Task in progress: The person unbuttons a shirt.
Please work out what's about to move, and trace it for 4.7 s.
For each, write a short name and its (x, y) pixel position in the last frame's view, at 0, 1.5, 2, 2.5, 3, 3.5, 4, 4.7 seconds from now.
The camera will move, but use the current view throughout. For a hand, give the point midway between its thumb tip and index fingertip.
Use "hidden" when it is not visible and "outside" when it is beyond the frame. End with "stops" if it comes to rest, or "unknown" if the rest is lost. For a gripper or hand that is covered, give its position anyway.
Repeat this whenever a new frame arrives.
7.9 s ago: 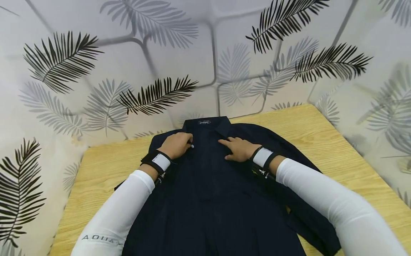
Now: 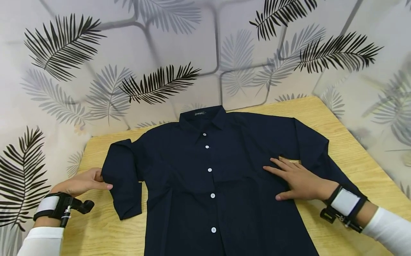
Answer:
left hand: (124, 176) (107, 178) (114, 150) (105, 154) (111, 174) (107, 170) (128, 172) (159, 171)

